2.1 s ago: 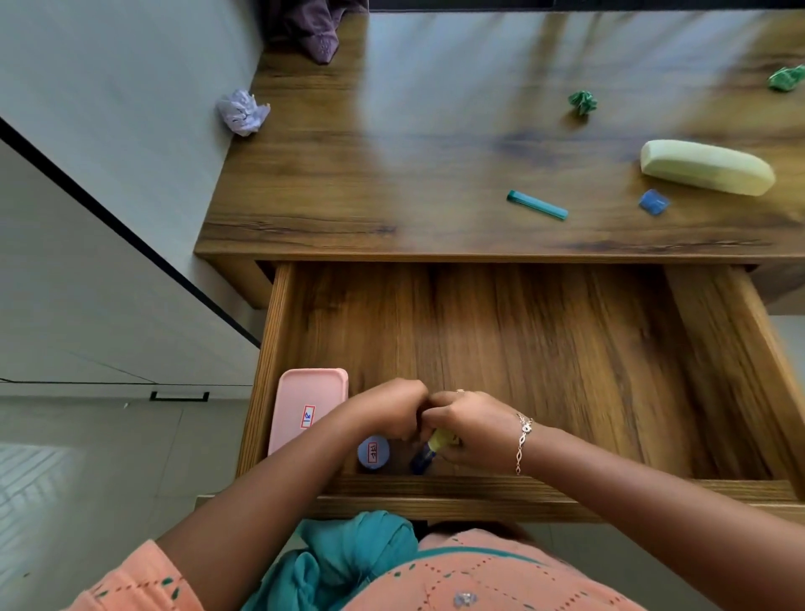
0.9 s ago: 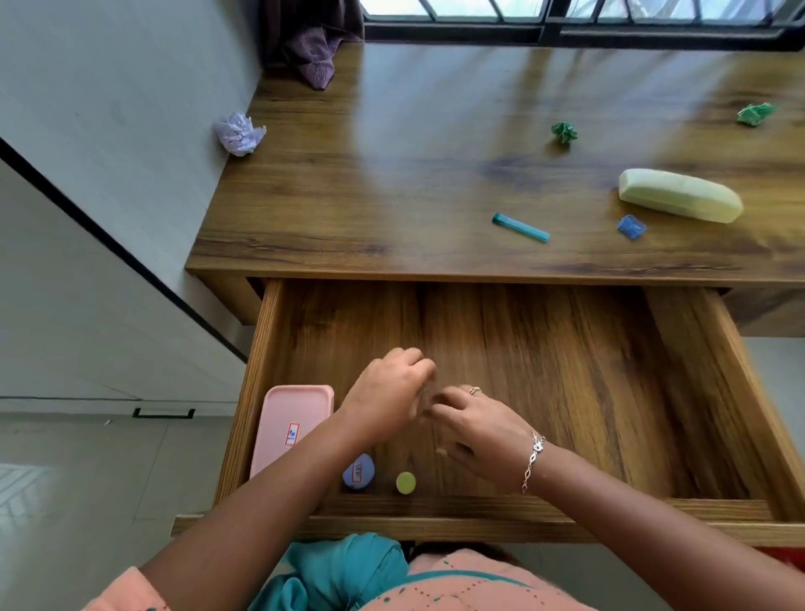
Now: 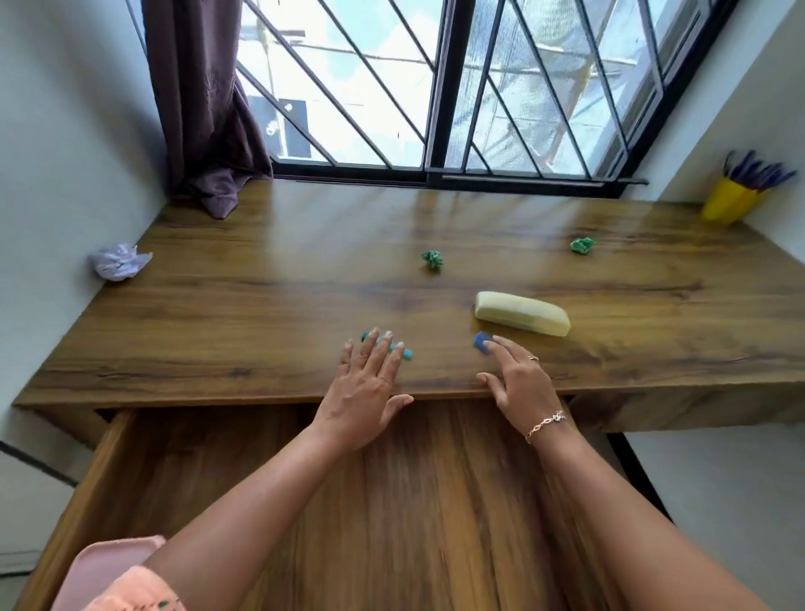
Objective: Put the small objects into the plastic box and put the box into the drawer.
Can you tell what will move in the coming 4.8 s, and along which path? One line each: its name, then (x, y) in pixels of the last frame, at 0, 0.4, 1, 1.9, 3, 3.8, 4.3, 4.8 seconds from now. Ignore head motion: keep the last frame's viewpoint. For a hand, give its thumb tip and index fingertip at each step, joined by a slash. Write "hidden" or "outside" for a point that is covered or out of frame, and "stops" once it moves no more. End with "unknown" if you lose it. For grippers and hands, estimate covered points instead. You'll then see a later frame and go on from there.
small blue sharpener: (483, 341) (476, 345) (420, 449) hidden outside stops
thin teal tube: (387, 346) (387, 346) (387, 346) (387, 346) (383, 343) outside outside outside
left hand: (407, 396)/(386, 363) (414, 392)/(391, 360) (368, 417)/(355, 363) (303, 472)/(311, 438) (321, 451)/(323, 405) (319, 478)/(318, 436) (319, 481)/(320, 440) (355, 461)/(350, 420)
right hand: (483, 372)/(485, 338) (486, 343)/(472, 333) (409, 461)/(399, 461) outside (389, 339)/(379, 334) (370, 602)/(359, 602) outside (397, 539)/(405, 528)

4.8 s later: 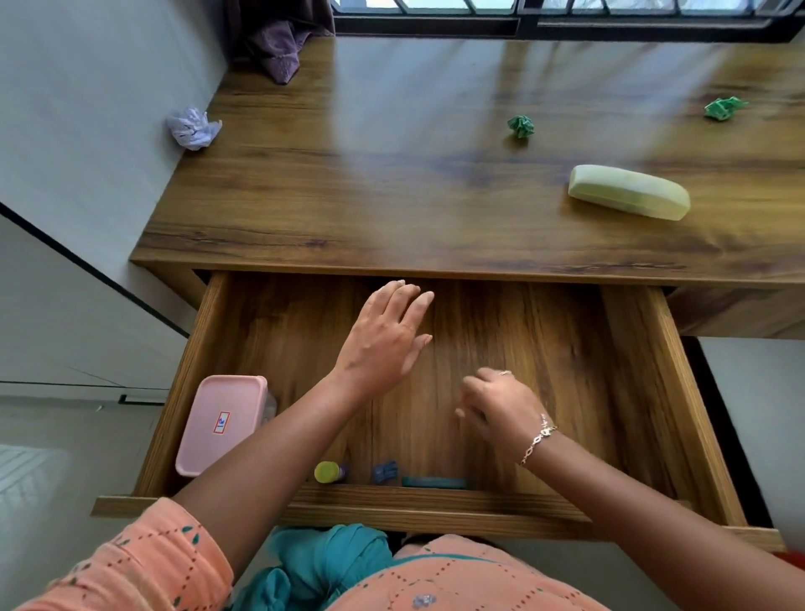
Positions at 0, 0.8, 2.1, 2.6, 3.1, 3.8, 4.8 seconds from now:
pale yellow plastic case: (629, 191) (629, 191) (632, 198) (581, 367) (529, 452) (534, 458) (521, 479)
left hand: (429, 332)/(423, 296) (559, 259)/(561, 209) (596, 212)/(603, 169) (547, 388)/(552, 337) (504, 463)/(512, 409) (517, 452)/(514, 411) (376, 449)/(349, 387)
right hand: (465, 405)/(473, 397) (653, 276)/(673, 235) (654, 230)/(656, 182) (605, 393)/(585, 337) (563, 482)/(540, 422) (551, 471)/(536, 414) (525, 469)/(553, 404)

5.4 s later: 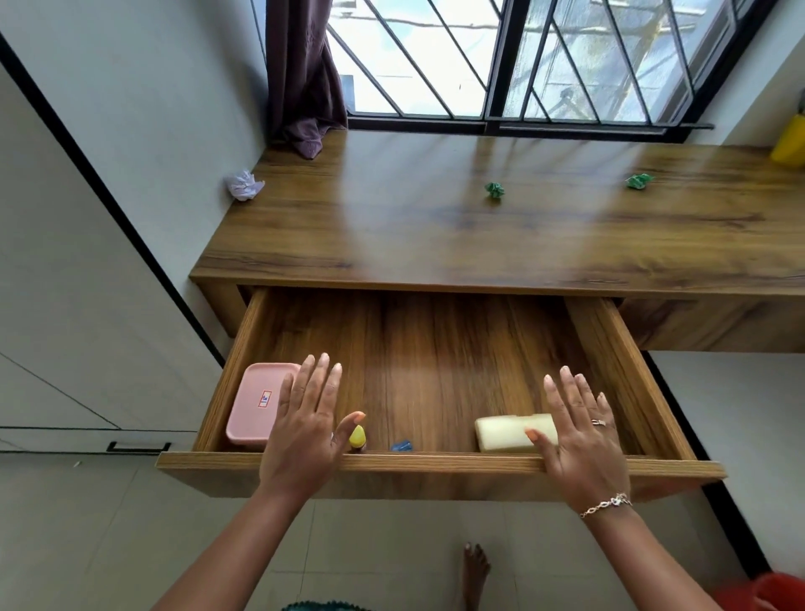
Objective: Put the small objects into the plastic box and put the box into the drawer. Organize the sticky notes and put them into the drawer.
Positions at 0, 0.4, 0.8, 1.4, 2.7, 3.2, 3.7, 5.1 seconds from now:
wooden drawer: (438, 384) (431, 365) (429, 344) (442, 323) (435, 309) (434, 309) stops
left hand: (358, 401)/(335, 366) (364, 358)/(339, 322) (368, 315)/(342, 287) (370, 272)/(346, 273) (376, 298)/(355, 262) (377, 299)/(354, 264) (420, 260)/(383, 237) (599, 485)/(620, 431)
right hand: (528, 412)/(550, 377) (520, 369)/(544, 327) (509, 327)/(533, 288) (494, 291)/(510, 255) (479, 296)/(495, 260) (479, 294)/(494, 262) (484, 262)/(500, 248) (677, 584)/outside

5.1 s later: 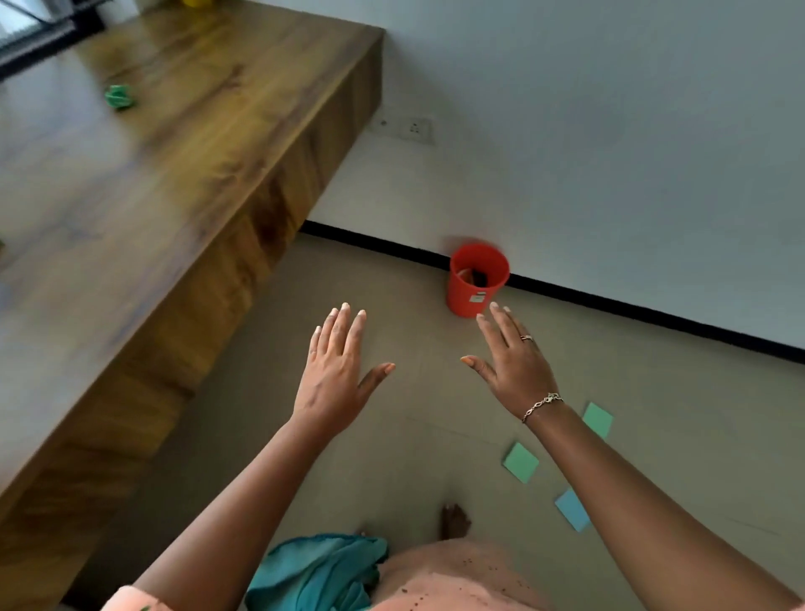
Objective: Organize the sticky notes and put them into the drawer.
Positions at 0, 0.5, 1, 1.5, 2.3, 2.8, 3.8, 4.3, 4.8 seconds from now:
green sticky note stack: hidden (525, 462) (525, 462) (525, 462) (525, 462) (523, 466) (707, 364) (620, 280) (235, 327)
blue sticky note stack: hidden (577, 508) (577, 508) (577, 508) (577, 508) (575, 510) outside (723, 303) (361, 279)
left hand: (395, 362)/(359, 308) (586, 358)/(533, 314) (643, 370)/(634, 332) (588, 428)/(590, 409) (508, 477)/(516, 455) (516, 454)/(518, 450) (665, 366)/(674, 360) (568, 308)/(570, 296) (220, 369)/(208, 359)
right hand: (463, 343)/(482, 324) (666, 370)/(670, 378) (714, 431)/(733, 418) (636, 508)/(647, 488) (576, 514)/(587, 495) (579, 511)/(584, 505) outside (723, 315)/(718, 303) (389, 278)/(383, 269)

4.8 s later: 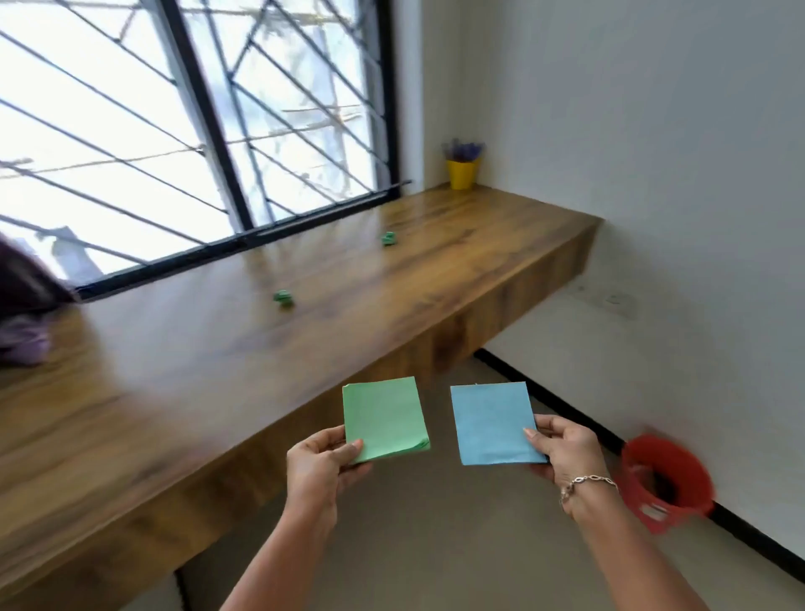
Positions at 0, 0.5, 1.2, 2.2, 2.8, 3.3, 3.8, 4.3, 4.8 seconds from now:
green sticky note stack: (385, 418) (118, 436) (40, 495) (22, 502) stops
blue sticky note stack: (496, 423) (256, 392) (139, 440) (135, 448) stops
left hand: (361, 445)/(357, 433) (77, 472)/(73, 462) outside (283, 451)/(265, 415) outside/(708, 586) outside outside outside outside
right hand: (524, 435)/(521, 423) (275, 398)/(273, 388) (166, 430)/(166, 423) (317, 446)/(316, 404) outside outside outside outside outside

